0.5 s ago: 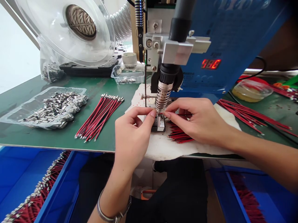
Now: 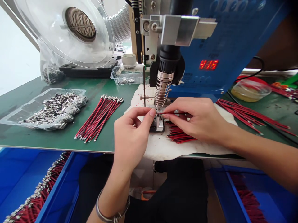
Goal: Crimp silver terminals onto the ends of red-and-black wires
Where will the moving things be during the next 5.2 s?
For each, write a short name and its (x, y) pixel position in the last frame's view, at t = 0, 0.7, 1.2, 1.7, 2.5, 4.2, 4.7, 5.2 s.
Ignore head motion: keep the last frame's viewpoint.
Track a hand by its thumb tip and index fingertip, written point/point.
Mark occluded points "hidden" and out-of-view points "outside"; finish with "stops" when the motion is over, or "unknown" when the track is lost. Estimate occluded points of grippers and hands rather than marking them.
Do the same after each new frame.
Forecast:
left hand: (156, 111)/(154, 114) (156, 111)/(153, 116) (152, 108)/(149, 114) (151, 108)/(149, 115) (149, 107)/(149, 117) unknown
right hand: (166, 115)/(164, 117) (170, 115)/(162, 121) (170, 116)/(163, 120) (170, 115)/(163, 119) (171, 116)/(166, 118) (179, 122)/(175, 125) (176, 119)/(175, 120) (173, 117)/(172, 120)

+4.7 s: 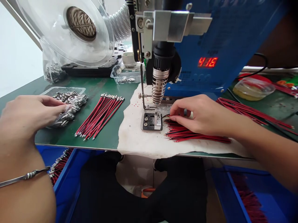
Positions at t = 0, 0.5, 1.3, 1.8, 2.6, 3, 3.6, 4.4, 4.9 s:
red-and-black wire: (183, 120) (184, 115) (178, 112) stops
right hand: (174, 117)/(173, 119) (171, 116)/(170, 119) (166, 114)/(162, 116) (165, 113)/(161, 114) (164, 114)/(162, 116) stops

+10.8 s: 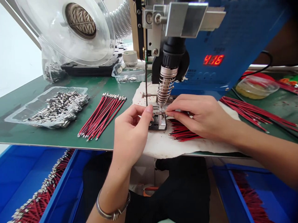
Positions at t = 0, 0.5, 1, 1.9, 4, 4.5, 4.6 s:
red-and-black wire: (185, 113) (186, 113) (186, 113) (195, 123) hidden hidden hidden
small silver terminal: (160, 112) (160, 113) (160, 113) (164, 122) hidden hidden hidden
left hand: (154, 105)/(152, 120) (154, 107)/(152, 120) (154, 106)/(152, 121) (184, 142)/(187, 143) unknown
right hand: (171, 113)/(166, 118) (171, 113)/(166, 117) (171, 114)/(166, 117) (179, 125)/(181, 130) (176, 110)/(173, 112) (173, 113)/(167, 115) (172, 113)/(167, 114)

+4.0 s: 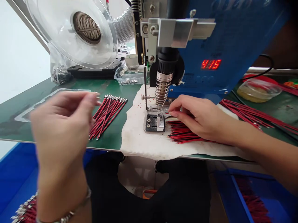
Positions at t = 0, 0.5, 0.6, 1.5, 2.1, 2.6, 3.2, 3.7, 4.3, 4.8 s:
right hand: (174, 113)/(171, 115) (170, 116)/(165, 117) (170, 115)/(165, 117) (167, 115)/(166, 117) stops

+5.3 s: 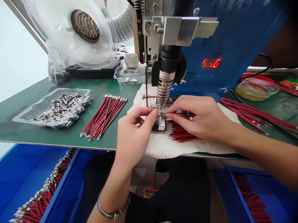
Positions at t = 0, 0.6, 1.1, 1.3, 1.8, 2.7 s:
left hand: (158, 112)/(157, 115) (158, 113)/(156, 116) (151, 108)/(151, 121) (151, 108)/(151, 122) (151, 108)/(151, 124) (148, 112)/(151, 125)

